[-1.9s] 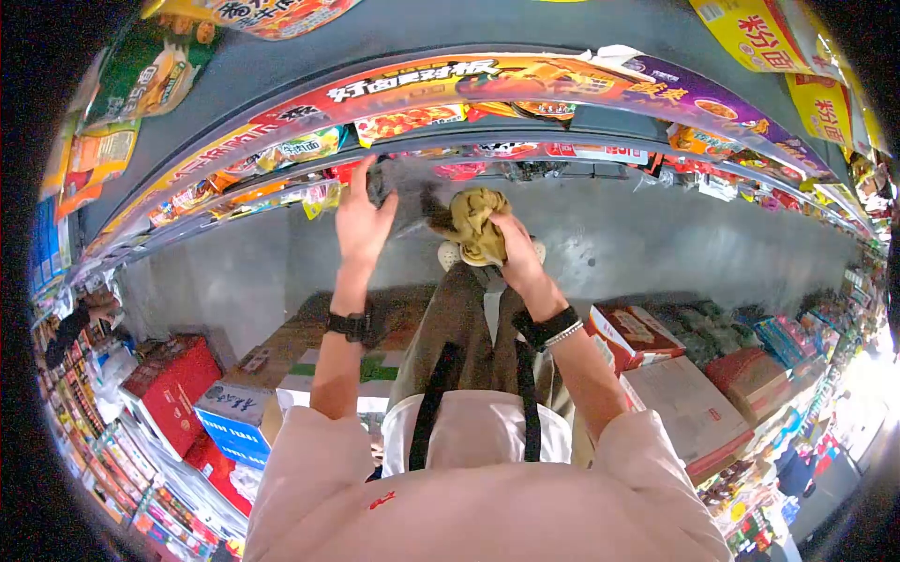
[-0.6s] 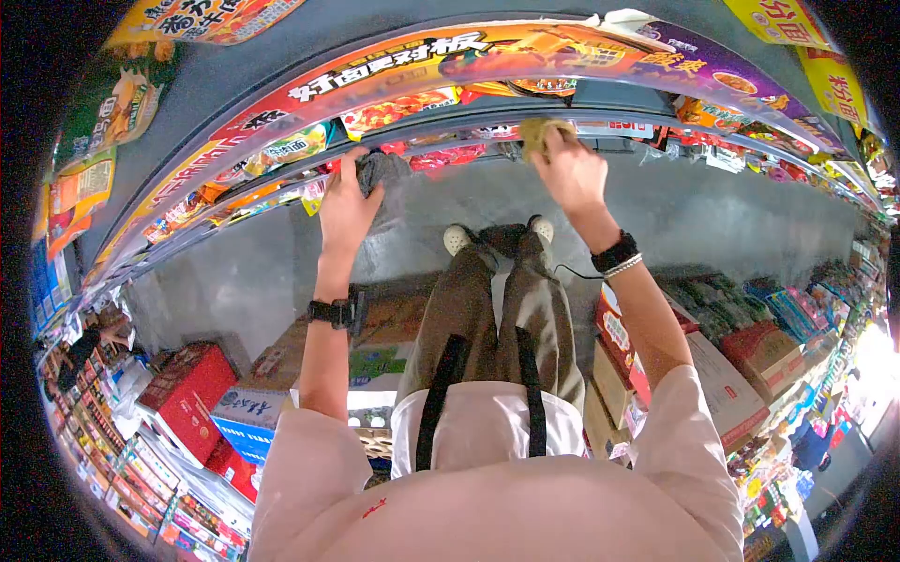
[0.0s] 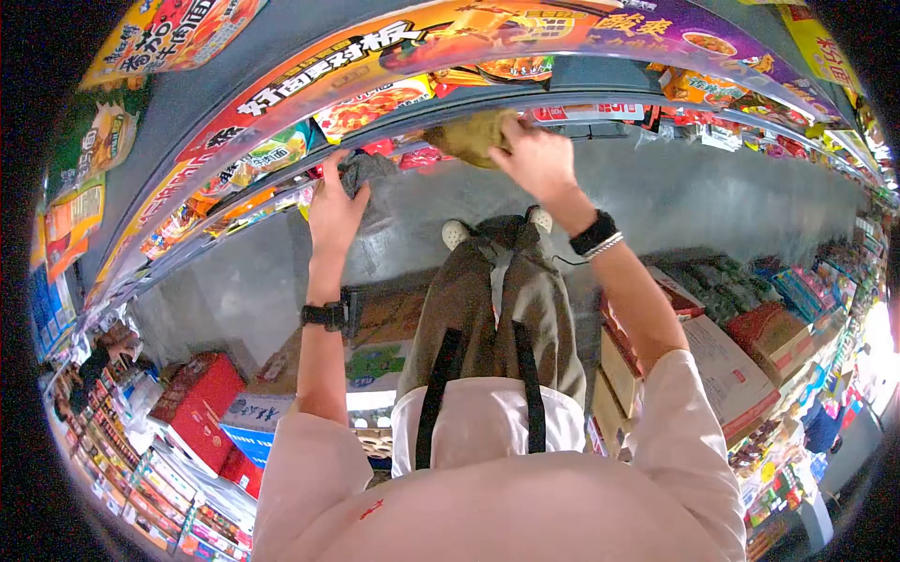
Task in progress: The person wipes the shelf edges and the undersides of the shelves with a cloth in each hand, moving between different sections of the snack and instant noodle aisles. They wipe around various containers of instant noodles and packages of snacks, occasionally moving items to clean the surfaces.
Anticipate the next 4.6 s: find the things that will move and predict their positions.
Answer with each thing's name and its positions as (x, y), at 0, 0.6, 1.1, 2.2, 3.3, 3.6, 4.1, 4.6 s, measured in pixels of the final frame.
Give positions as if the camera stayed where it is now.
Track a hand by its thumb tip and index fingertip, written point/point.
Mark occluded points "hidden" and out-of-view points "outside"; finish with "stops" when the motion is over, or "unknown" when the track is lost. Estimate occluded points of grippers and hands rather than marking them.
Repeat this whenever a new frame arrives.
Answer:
olive-yellow cloth: (472, 136) (568, 122) (653, 117) (453, 135) (369, 157) (369, 164) (364, 160) (353, 164)
gray cloth: (366, 176) (375, 184) (378, 182) (370, 179) (333, 188) stops
left hand: (365, 184)/(343, 154) (369, 183)/(344, 151) (370, 181)/(345, 152) (369, 186)/(343, 153) (332, 191)/(308, 175) (330, 191)/(306, 175) (331, 189)/(308, 174) (338, 188)/(311, 174)
right hand: (495, 148)/(510, 130) (560, 129)/(583, 115) (651, 120)/(667, 116) (451, 157)/(466, 138) (368, 187)/(369, 171) (391, 186)/(393, 167) (379, 183)/(380, 167) (347, 193)/(364, 167)

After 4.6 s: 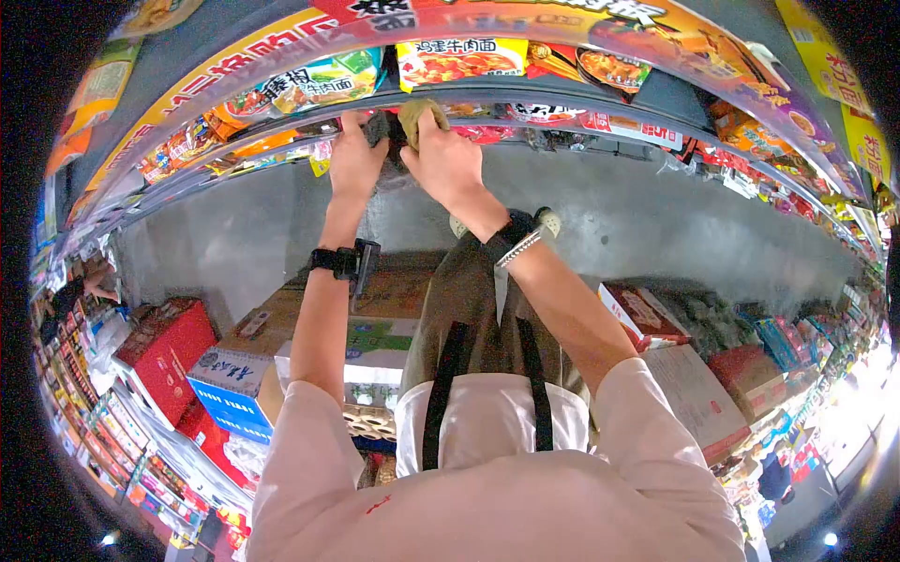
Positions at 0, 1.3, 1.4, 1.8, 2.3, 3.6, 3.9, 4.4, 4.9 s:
olive-yellow cloth: (419, 118) (602, 132) (618, 134) (546, 96) (576, 113) (717, 154) (725, 113) (655, 46) hidden
gray cloth: (384, 136) (395, 140) (394, 139) (401, 149) (402, 144) (494, 232) (526, 253) (539, 254) (522, 280)
left hand: (387, 142)/(362, 119) (387, 133)/(359, 117) (387, 135)/(359, 118) (387, 135)/(362, 119) (390, 131)/(363, 115) (486, 222)/(467, 207) (517, 242)/(497, 231) (540, 259)/(517, 248) (525, 288)/(499, 278)
right hand: (405, 147)/(430, 125) (605, 131)/(619, 126) (610, 135)/(627, 132) (526, 115)/(546, 93) (562, 124)/(570, 97) (762, 159)/(755, 138) (752, 125)/(748, 106) (642, 48)/(640, 19) (646, 60)/(645, 26)

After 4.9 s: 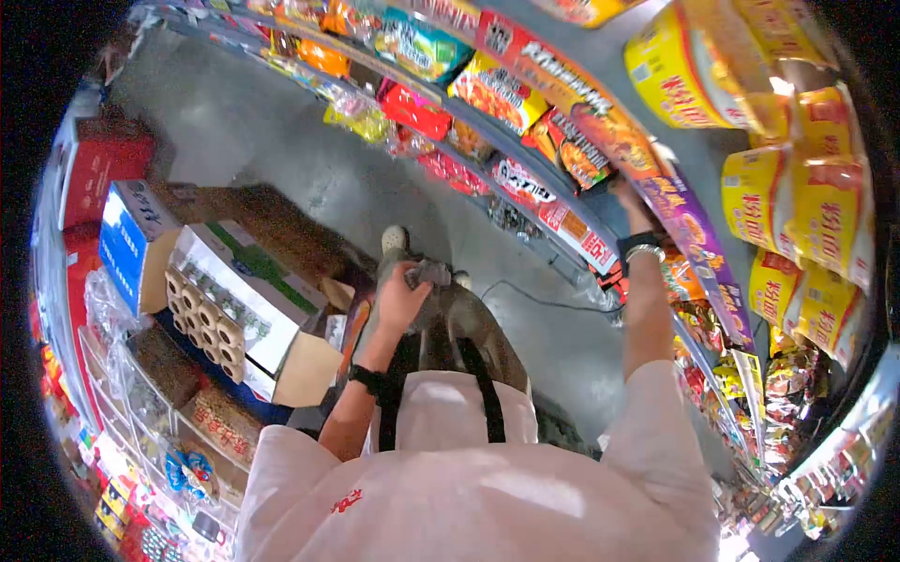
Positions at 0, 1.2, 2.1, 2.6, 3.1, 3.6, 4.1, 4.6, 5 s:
olive-yellow cloth: hidden hidden (607, 245) outside outside outside outside outside outside
gray cloth: (427, 277) (318, 85) (273, 39) outside outside stops
left hand: (426, 283)/(411, 265) (306, 71)/(295, 70) (265, 33)/(260, 28) outside outside outside stops
right hand: (616, 184)/(632, 162) (591, 201)/(607, 191) (639, 243)/(648, 226) outside outside outside outside outside outside

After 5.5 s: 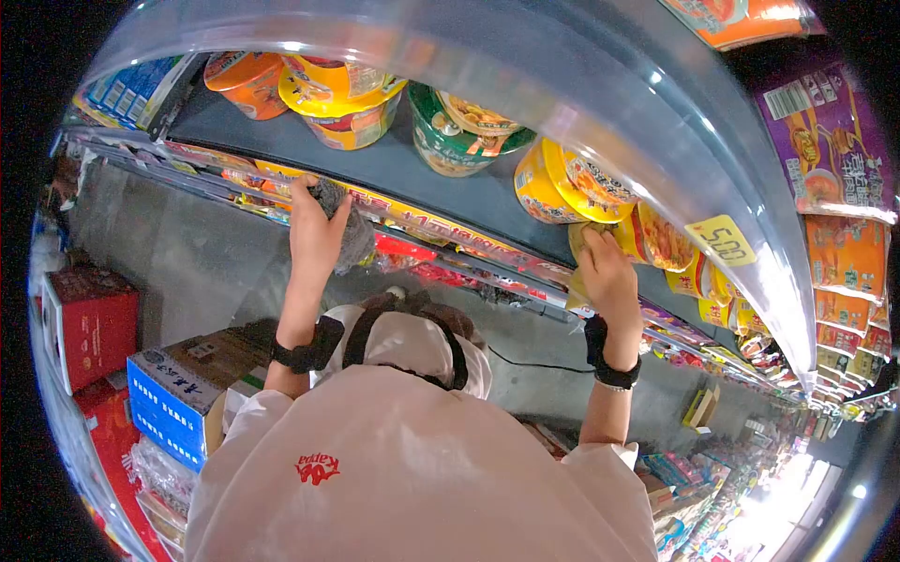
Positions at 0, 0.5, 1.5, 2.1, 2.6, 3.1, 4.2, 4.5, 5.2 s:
olive-yellow cloth: (582, 250) (563, 249) (474, 267) (450, 250) (197, 145) (202, 96) (191, 111) (200, 104) (164, 190)
gray cloth: (342, 218) (339, 215) (351, 160) (357, 185) (138, 233) (173, 213) (161, 232) (149, 221) (194, 87)
left hand: (345, 196)/(314, 181) (345, 196)/(314, 182) (417, 179)/(404, 148) (368, 157)/(364, 132) (128, 218)/(132, 188) (167, 208)/(167, 182) (156, 229)/(159, 210) (144, 215)/(145, 197) (188, 48)/(195, 34)
right hand: (586, 251)/(587, 233) (558, 260)/(560, 255) (476, 285)/(474, 264) (449, 258)/(449, 240) (207, 179)/(196, 156) (171, 125)/(193, 116) (168, 146)/(187, 132) (178, 133)/(200, 123) (177, 207)/(166, 182)

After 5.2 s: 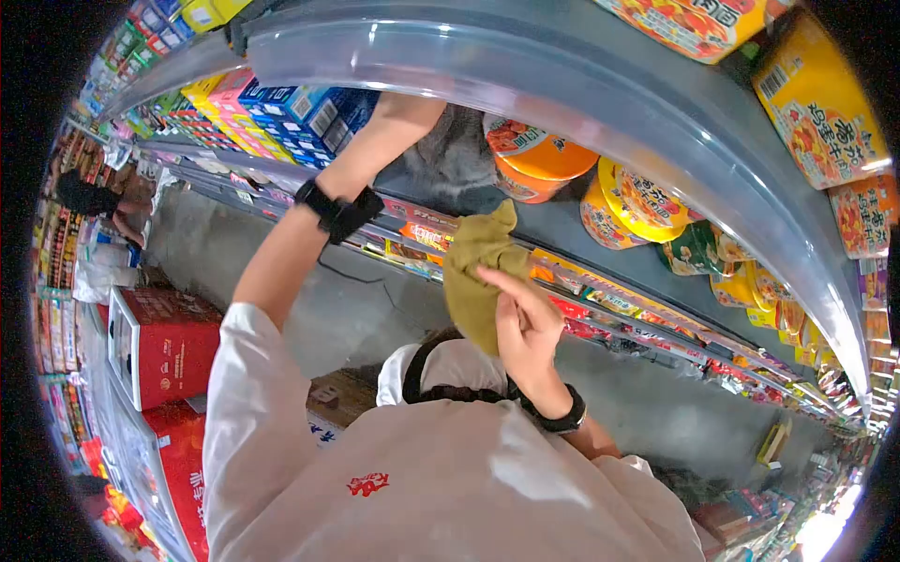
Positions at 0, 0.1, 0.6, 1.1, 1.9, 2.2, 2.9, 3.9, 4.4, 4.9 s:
olive-yellow cloth: (482, 275) (484, 282) (513, 298) (526, 333) (495, 374) (493, 368) (491, 374) (478, 365) (539, 327) (563, 312)
gray cloth: (453, 148) (465, 156) hidden hidden (458, 186) (448, 161) hidden (455, 165) (467, 191) (434, 144)
left hand: (442, 96)/(442, 78) (470, 117)/(472, 100) (456, 90)/(451, 70) (451, 75)/(446, 58) (444, 190)/(470, 152) (455, 103)/(453, 85) (448, 72)/(447, 60) (501, 150)/(494, 121) (457, 201)/(473, 155) (411, 95)/(406, 86)
right hand: (505, 298)/(493, 270) (510, 311)/(494, 281) (539, 338)/(526, 312) (551, 360)/(539, 341) (507, 370)/(493, 371) (505, 366)/(490, 363) (507, 371)/(493, 368) (487, 357)/(475, 355) (550, 310)/(537, 310) (583, 296)/(571, 282)

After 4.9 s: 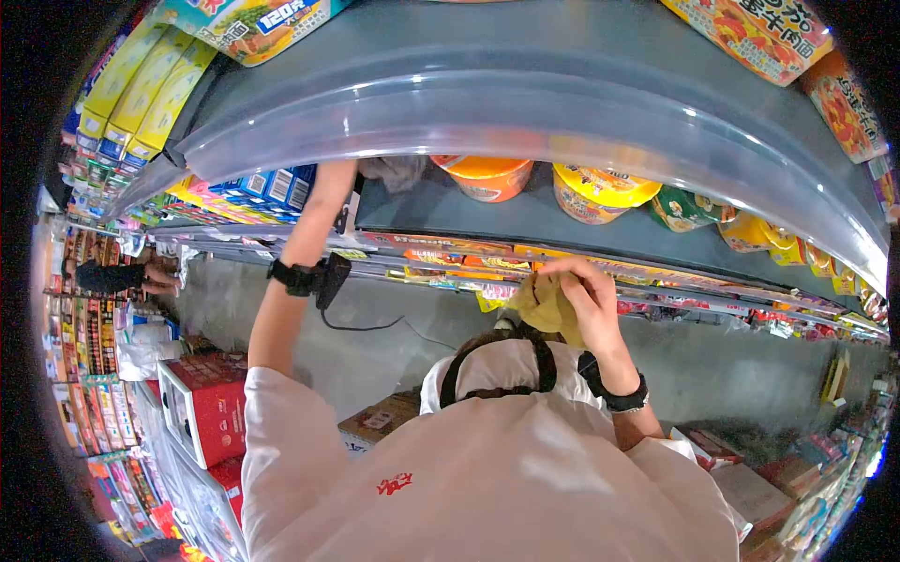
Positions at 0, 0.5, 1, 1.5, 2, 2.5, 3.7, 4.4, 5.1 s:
olive-yellow cloth: (546, 305) (496, 254) (496, 261) (497, 250) (512, 250) (555, 284) (869, 182) (824, 170) (876, 231)
gray cloth: (395, 171) (464, 183) (427, 165) (437, 189) (423, 202) (268, 62) (344, 66) (325, 72) (338, 64)
orange instant noodle bowl: (487, 176) (507, 174) (485, 171) (485, 177) (494, 196) stops
left hand: (358, 135)/(354, 126) (505, 135)/(497, 116) (433, 117)/(422, 105) (424, 160)/(412, 137) (420, 193)/(391, 165) (268, 121)/(159, 48) (291, 57)/(250, 16) (265, 67)/(224, 43) (275, 55)/(218, 31)
right hand: (563, 283)/(546, 273) (500, 212)/(508, 154) (503, 216)/(509, 155) (492, 202)/(507, 158) (509, 214)/(521, 183) (561, 301)/(581, 232) (848, 185)/(862, 179) (774, 143)/(790, 152) unknown

